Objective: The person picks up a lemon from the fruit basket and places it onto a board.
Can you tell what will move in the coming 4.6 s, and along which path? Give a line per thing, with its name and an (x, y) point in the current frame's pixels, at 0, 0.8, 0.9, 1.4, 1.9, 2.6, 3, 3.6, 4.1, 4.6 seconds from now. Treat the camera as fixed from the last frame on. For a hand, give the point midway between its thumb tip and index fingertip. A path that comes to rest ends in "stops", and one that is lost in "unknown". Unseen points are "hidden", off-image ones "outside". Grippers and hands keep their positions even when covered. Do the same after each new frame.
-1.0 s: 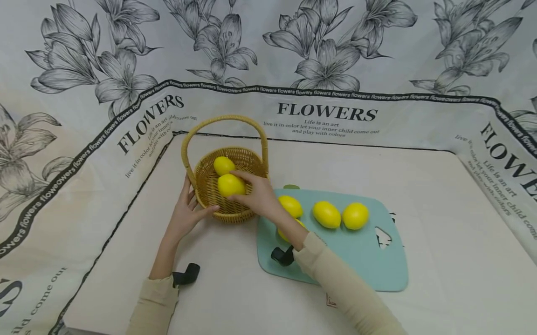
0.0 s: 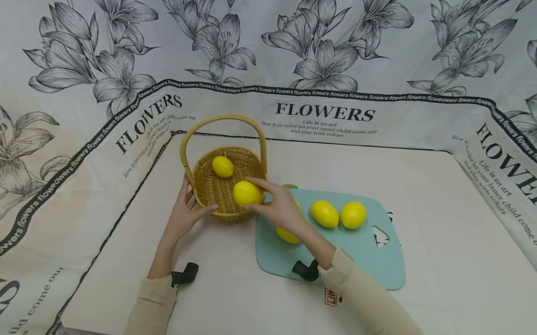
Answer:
yellow lemon: (248, 194) (263, 204) (267, 206) (283, 214) (299, 224) (318, 237) (324, 241) (327, 243) (325, 240) (322, 243)
right hand: (254, 193) (270, 204) (273, 205) (289, 213) (306, 222) (324, 235) (329, 239) stops

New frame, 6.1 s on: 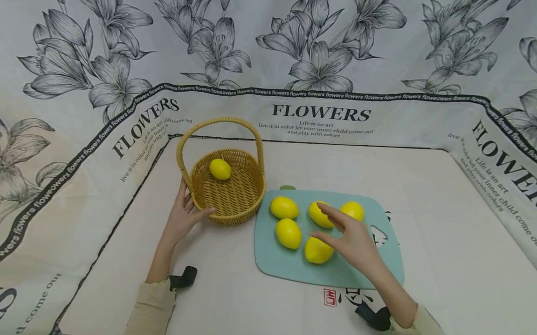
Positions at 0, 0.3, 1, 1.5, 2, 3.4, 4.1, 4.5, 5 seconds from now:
right hand: (322, 219) (311, 211) (284, 192) (259, 178) (241, 167) (225, 159) (224, 156) (226, 162) (228, 163)

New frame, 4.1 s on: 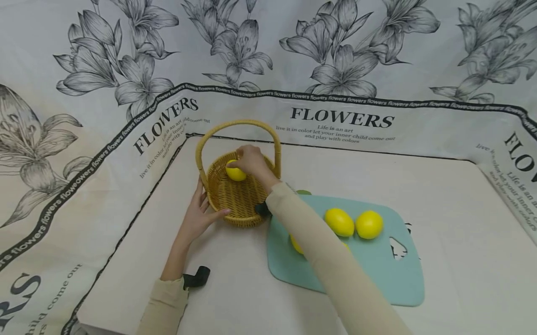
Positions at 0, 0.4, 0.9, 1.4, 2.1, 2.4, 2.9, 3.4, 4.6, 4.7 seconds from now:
yellow lemon: (236, 170) (236, 170) (236, 170) (236, 170) (237, 169) (236, 169) (237, 170) (238, 171) (275, 184) (279, 186)
right hand: (241, 158) (243, 163) (245, 165) (245, 167) (246, 166) (246, 165) (246, 168) (247, 169) (284, 183) (287, 184)

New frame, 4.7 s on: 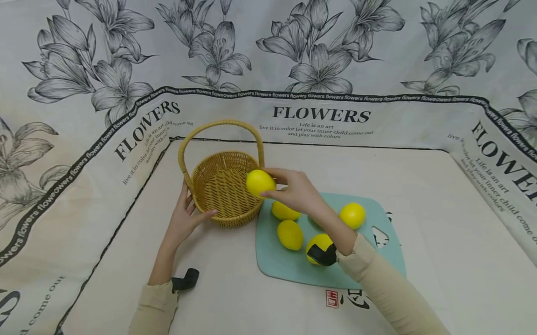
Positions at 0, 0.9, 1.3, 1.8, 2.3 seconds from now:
yellow lemon: (261, 183) (300, 206) (318, 215) (341, 230) (355, 247)
right hand: (269, 181) (310, 203) (328, 212) (352, 225) (364, 243)

